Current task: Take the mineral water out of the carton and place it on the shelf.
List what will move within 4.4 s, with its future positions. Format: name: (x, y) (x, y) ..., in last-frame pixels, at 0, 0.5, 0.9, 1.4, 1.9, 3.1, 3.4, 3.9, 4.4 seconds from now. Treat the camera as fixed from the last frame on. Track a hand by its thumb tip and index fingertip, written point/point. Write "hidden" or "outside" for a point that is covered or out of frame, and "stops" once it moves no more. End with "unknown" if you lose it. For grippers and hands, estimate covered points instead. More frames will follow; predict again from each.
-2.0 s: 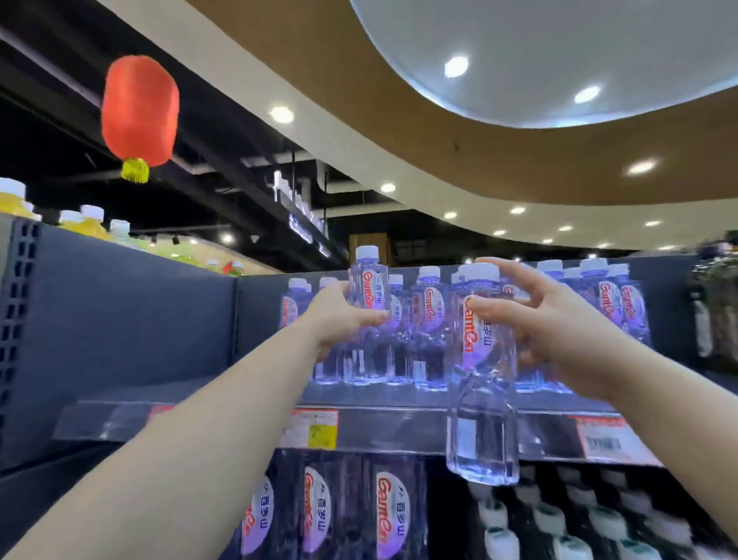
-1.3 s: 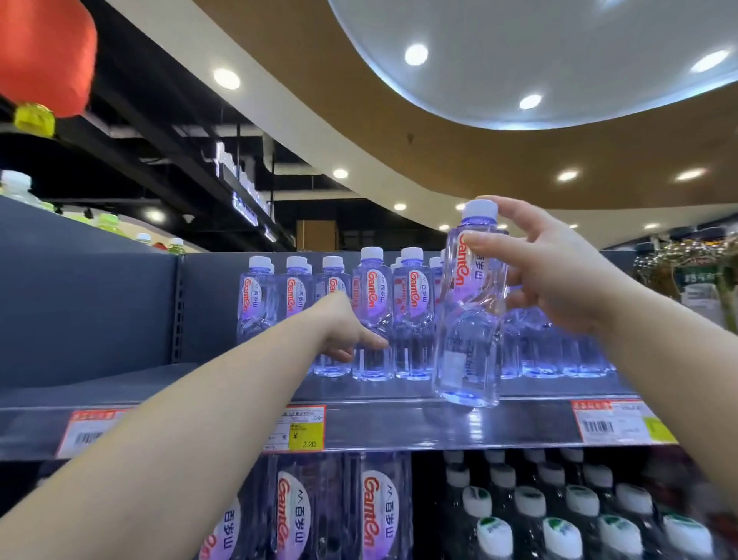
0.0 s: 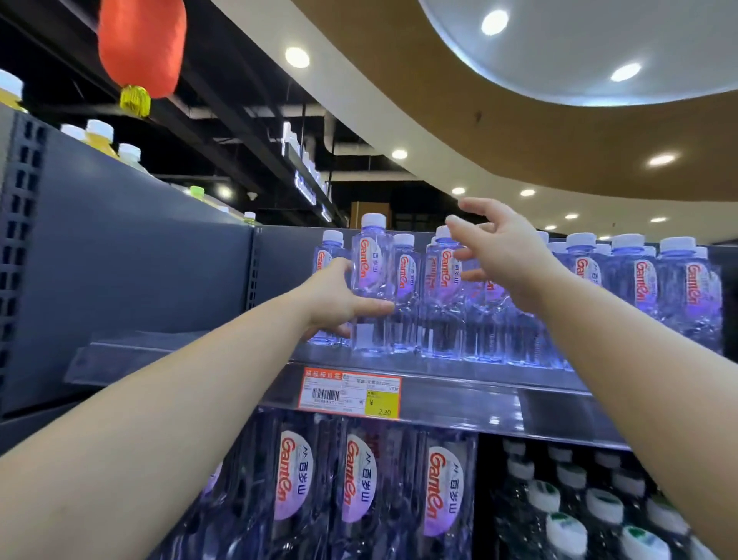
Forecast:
clear Ganten water bottle with white cap: (371, 286) (399, 290) (402, 292) (402, 290) (402, 290) hidden hidden hidden hidden
left hand: (393, 309)/(367, 275) (412, 310)/(386, 269) (419, 310)/(386, 270) (425, 297)/(370, 271) outside unknown
right hand: (448, 218)/(456, 200) (455, 333)/(453, 305) (459, 341)/(457, 321) (494, 315)/(500, 301) outside unknown

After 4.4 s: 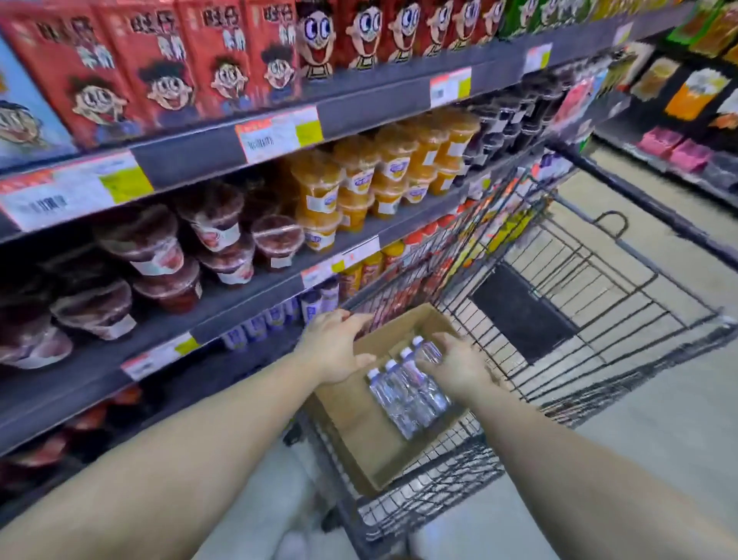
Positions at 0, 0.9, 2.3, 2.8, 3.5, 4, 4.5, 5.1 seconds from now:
clear Ganten water bottle with white cap: (392, 404) (389, 395) (361, 402) (360, 406) (352, 373) hidden hidden hidden
clear Ganten water bottle with white cap: (409, 394) (409, 394) (404, 388) (391, 409) (368, 346) hidden hidden hidden
left hand: (376, 355)/(367, 310) (385, 401)/(363, 377) (383, 395)/(354, 395) (377, 403)/(354, 397) (372, 375)/(348, 357) unknown
right hand: (417, 359)/(433, 336) (403, 410)/(406, 398) (404, 402)/(415, 381) (391, 411)/(395, 408) (388, 371)/(378, 348) unknown

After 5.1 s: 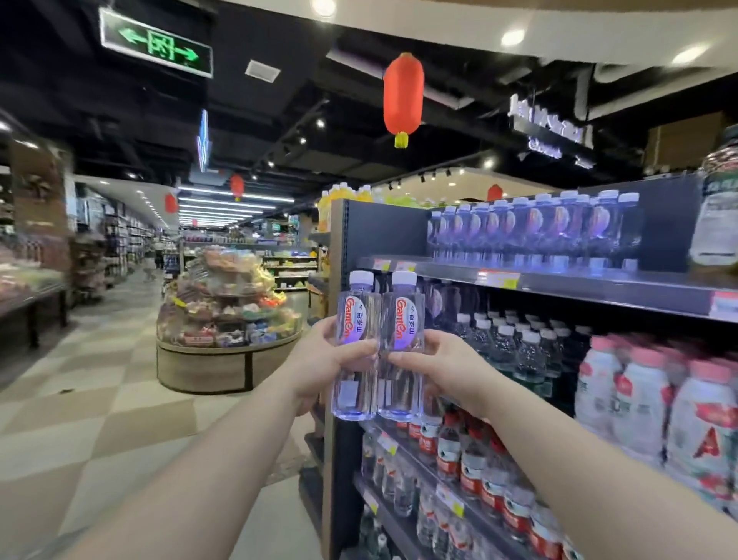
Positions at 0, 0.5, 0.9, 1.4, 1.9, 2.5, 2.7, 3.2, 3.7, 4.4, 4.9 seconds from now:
clear Ganten water bottle with white cap: (356, 346) (337, 285) (360, 244) (399, 226) (417, 236) (414, 236) (414, 236) (414, 236) (414, 236) (414, 236) hidden
clear Ganten water bottle with white cap: (401, 345) (370, 291) (392, 268) (414, 226) (421, 224) (417, 228) (418, 228) (406, 236) (418, 237) (411, 236) hidden
left hand: (387, 347)/(358, 317) (356, 292)/(355, 287) (377, 244)/(381, 245) (416, 221)/(420, 221) (431, 240)/(437, 234) (430, 255)/(432, 248) (420, 243)/(428, 231) (410, 247)/(415, 226) (421, 249)/(423, 228) (419, 240)/(414, 224) (500, 290)/(517, 250)
right hand: (384, 354)/(393, 344) (356, 294)/(376, 290) (384, 269)/(398, 262) (413, 230)/(422, 222) (421, 225)/(433, 218) (414, 232)/(430, 223) (416, 231)/(428, 223) (405, 239)/(425, 226) (424, 245)/(430, 239) (426, 240)/(440, 232) (510, 274)/(554, 257)

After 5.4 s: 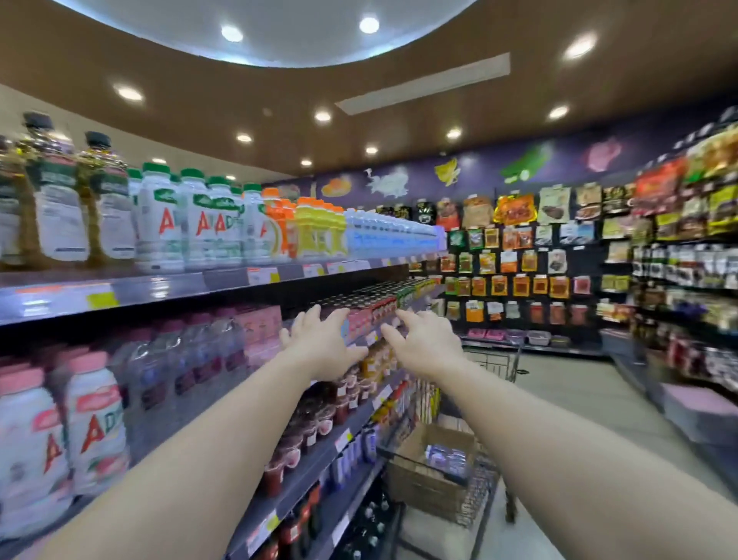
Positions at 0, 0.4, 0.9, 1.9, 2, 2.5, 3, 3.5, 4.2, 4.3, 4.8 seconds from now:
clear Ganten water bottle with white cap: hidden (446, 463) (446, 463) (446, 463) (446, 463) (446, 463) (444, 463) (431, 463) (428, 473) (428, 474) (426, 442)
clear Ganten water bottle with white cap: hidden (448, 454) (448, 454) (448, 454) (448, 454) (448, 454) (448, 454) (448, 454) (441, 466) (441, 466) (431, 438)
left hand: (368, 345)/(343, 306) (461, 336)/(446, 313) (483, 348)/(469, 333) (435, 402)/(420, 393) (436, 410)/(420, 403) (439, 447)/(421, 442) (436, 454)/(419, 453) (434, 447)/(419, 456) (432, 459)/(417, 464) (432, 459)/(416, 465) (431, 427)/(414, 435)
right hand: (382, 322)/(398, 308) (465, 329)/(477, 327) (494, 341)/(501, 340) (452, 406)/(450, 399) (453, 415)/(448, 409) (452, 456)/(448, 450) (449, 463)/(447, 459) (442, 451)/(439, 451) (441, 463)/(445, 465) (441, 465)/(444, 465) (439, 438)/(432, 434)

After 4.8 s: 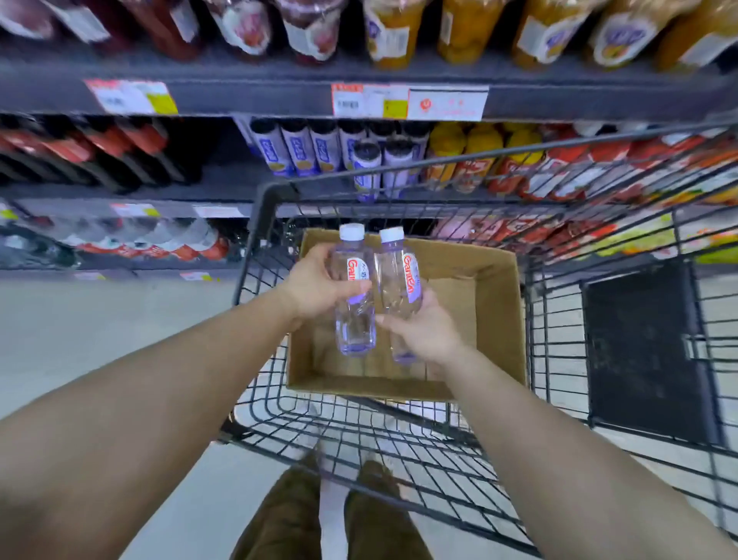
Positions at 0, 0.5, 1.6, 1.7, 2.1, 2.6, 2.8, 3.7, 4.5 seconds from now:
clear Ganten water bottle with white cap: (354, 290) outside hidden hidden hidden hidden hidden hidden hidden
clear Ganten water bottle with white cap: (400, 294) outside hidden hidden hidden hidden hidden hidden hidden
left hand: (370, 290)/(345, 254) outside unknown
right hand: (376, 318)/(401, 295) outside unknown

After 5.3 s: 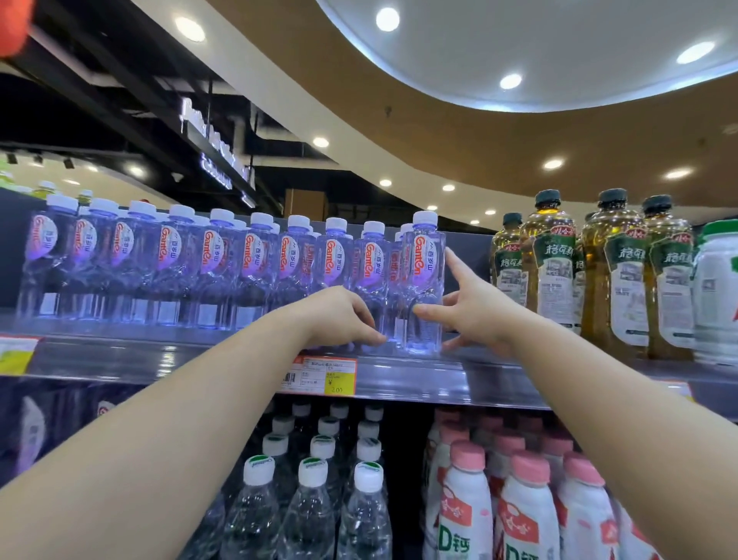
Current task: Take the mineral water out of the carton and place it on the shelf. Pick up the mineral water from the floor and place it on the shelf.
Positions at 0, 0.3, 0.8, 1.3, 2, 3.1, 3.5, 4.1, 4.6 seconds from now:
left hand: (387, 338)/(374, 334) (382, 307)/(367, 298) (206, 327)/(186, 294) unknown
right hand: (413, 309)/(439, 242) (415, 310)/(438, 246) (313, 287)/(356, 231) unknown

